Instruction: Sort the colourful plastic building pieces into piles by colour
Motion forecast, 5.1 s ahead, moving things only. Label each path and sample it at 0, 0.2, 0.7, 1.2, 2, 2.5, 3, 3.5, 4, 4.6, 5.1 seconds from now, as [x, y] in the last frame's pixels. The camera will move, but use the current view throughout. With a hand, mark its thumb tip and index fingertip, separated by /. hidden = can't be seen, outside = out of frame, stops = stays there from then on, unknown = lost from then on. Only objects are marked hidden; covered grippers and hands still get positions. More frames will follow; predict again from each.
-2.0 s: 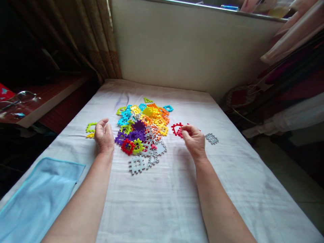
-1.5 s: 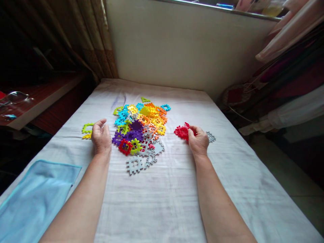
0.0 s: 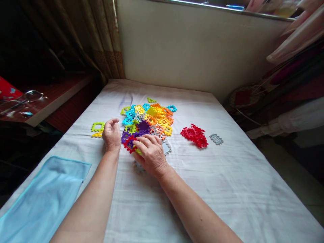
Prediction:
red square window piece: [131, 144] [157, 130] [199, 131] hidden hidden hidden hidden hidden hidden hidden hidden
small red building piece: [158, 146] [158, 146] [158, 146] [158, 146] [157, 144] [190, 128] hidden hidden hidden hidden hidden
right hand: [134, 150]/[133, 143] [159, 136]/[160, 129] [201, 132]/[204, 130] [186, 132]/[184, 132] [163, 144]/[162, 145] [202, 129]/[199, 130] [207, 134]/[205, 134] [178, 136]/[175, 138] [154, 154]/[150, 155] [151, 152]/[151, 150] [151, 150]/[151, 150]

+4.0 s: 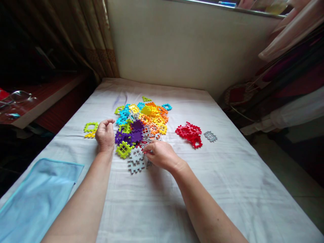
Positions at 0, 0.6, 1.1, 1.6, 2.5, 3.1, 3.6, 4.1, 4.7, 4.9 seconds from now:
red building piece: [144, 146] [142, 147] [141, 146] [144, 143] [192, 129] hidden hidden hidden hidden hidden
yellow square window piece: hidden hidden hidden hidden hidden hidden hidden [163, 135] [183, 135] [182, 139]
left hand: [111, 124]/[112, 121] [111, 123]/[112, 121] [111, 124]/[112, 121] [111, 124]/[113, 121] [112, 124]/[114, 121] [125, 125]/[124, 120] [121, 123]/[124, 125] [111, 121]/[116, 121] [113, 121]/[116, 121] [114, 121]/[117, 121]
right hand: [148, 153]/[144, 154] [146, 151]/[145, 149] [146, 149]/[146, 149] [149, 145]/[148, 148] [198, 129]/[196, 127] [176, 129]/[174, 126] [156, 119]/[159, 113] [129, 145]/[132, 131] [181, 145]/[176, 139] [187, 142]/[189, 130]

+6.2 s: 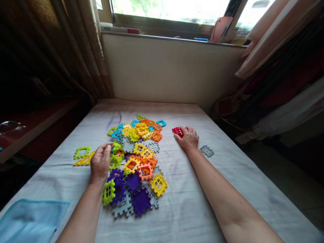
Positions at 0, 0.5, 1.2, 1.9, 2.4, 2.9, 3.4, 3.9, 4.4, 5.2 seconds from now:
bunch of red pieces: [180, 132] [187, 126] [195, 126] stops
solid grey square piece: hidden hidden hidden hidden hidden hidden [175, 172] [209, 154] [207, 154] [211, 160]
left hand: [109, 146]/[111, 145] [110, 146]/[111, 145] [110, 147]/[113, 145] [106, 161]/[109, 156] [115, 169]/[115, 162] [115, 167]/[116, 161] [115, 167]/[117, 161] [116, 168]/[117, 162] stops
right hand: [176, 133]/[180, 127] [185, 121]/[192, 118] [176, 134]/[179, 127] [199, 152]/[203, 147] [172, 167]/[169, 161] [161, 171]/[161, 168] [178, 161]/[176, 160] [212, 150]/[212, 148] [207, 149]/[204, 146] [156, 180]/[150, 177]

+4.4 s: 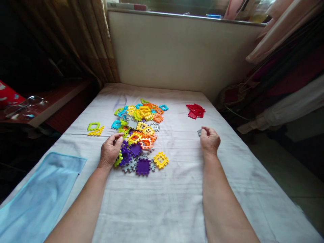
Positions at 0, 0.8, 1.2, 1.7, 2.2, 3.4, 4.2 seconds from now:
small grey building piece: hidden [152, 149] [149, 150] [150, 150] [154, 147] hidden [203, 135]
solid purple square piece: [143, 167] [143, 167] [143, 167] [143, 167] [143, 167] [143, 167] [154, 147]
left hand: [122, 138]/[123, 135] [122, 138]/[124, 135] [122, 138]/[124, 136] [122, 138]/[124, 136] [122, 138]/[124, 136] [127, 140]/[128, 137] [132, 151]/[132, 142]
right hand: [203, 130]/[201, 128] [154, 151]/[149, 149] [152, 153]/[148, 150] [151, 154]/[149, 150] [157, 150]/[159, 151] [188, 130]/[189, 130] [161, 149]/[157, 147]

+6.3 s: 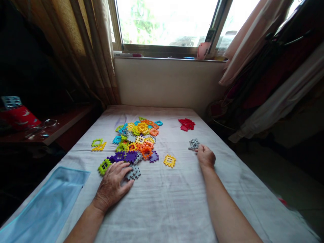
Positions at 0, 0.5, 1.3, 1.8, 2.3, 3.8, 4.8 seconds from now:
grey square window piece: [135, 173] [135, 173] [137, 172] [140, 172] [149, 163] [191, 146] hidden
grey square lattice piece: hidden hidden hidden [139, 176] [141, 173] [141, 173] [201, 146]
left hand: [130, 179]/[131, 169] [130, 180]/[130, 172] [132, 179]/[133, 168] [135, 179]/[139, 169] [136, 179]/[139, 168] [137, 177]/[137, 173] [134, 176]/[136, 169]
right hand: [200, 146]/[197, 146] [201, 146]/[199, 145] [143, 178]/[142, 170] [142, 179]/[140, 168] [152, 166]/[153, 156] [144, 180]/[143, 169] [200, 146]/[203, 146]

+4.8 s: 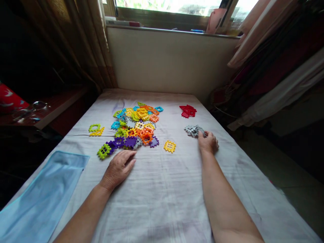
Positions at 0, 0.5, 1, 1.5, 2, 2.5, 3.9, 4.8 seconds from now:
grey square window piece: [138, 142] [138, 142] [138, 142] [137, 141] [191, 130] [191, 130] hidden hidden
small grey triangular piece: hidden hidden hidden hidden [138, 143] [138, 143] [165, 127] [194, 130]
left hand: [134, 160]/[136, 154] [134, 159]/[137, 151] [127, 148]/[126, 138] [123, 148]/[124, 139] [123, 148]/[124, 139] [124, 149]/[124, 139] stops
right hand: [200, 132]/[203, 133] [200, 133]/[202, 131] [143, 148]/[141, 141] [138, 140]/[137, 138] [193, 128]/[194, 126] [194, 127]/[194, 125] [166, 128]/[165, 127] [196, 132]/[194, 129]

